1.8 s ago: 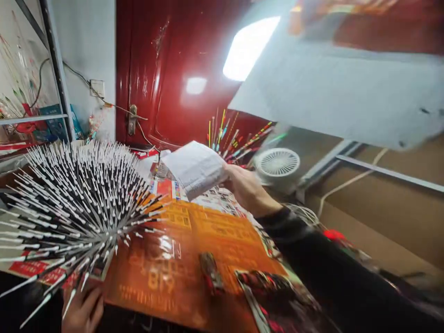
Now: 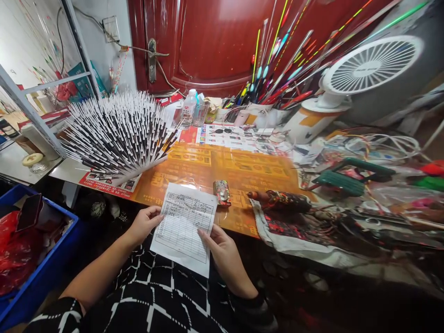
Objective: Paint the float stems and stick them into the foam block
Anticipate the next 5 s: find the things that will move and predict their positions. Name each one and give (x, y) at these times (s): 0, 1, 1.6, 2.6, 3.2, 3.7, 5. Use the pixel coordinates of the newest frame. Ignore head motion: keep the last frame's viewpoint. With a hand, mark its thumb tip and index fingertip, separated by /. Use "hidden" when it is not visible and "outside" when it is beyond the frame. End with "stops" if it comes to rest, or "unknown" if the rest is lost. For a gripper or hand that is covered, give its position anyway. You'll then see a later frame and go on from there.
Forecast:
white printed paper form: (185, 228) (165, 264) (164, 225) (173, 183) (159, 178) (158, 176) (163, 178)
left hand: (167, 216)/(168, 215) (151, 227)/(161, 224) (78, 192)/(82, 189) (174, 157)/(173, 156) (170, 151)/(171, 151) (168, 154)/(168, 152) (163, 178)/(164, 171)
right hand: (199, 229)/(195, 220) (158, 237)/(152, 221) (168, 206)/(169, 200) (179, 168)/(179, 163) (168, 167)/(172, 166) (167, 166)/(170, 165) (174, 162)/(174, 164)

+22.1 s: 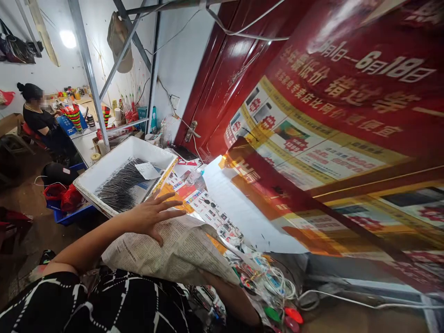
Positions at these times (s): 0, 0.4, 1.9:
newspaper sheet: (170, 252) (200, 250) (150, 219)
left hand: (166, 246)/(183, 212) (181, 237)/(176, 229) (132, 214)/(130, 217)

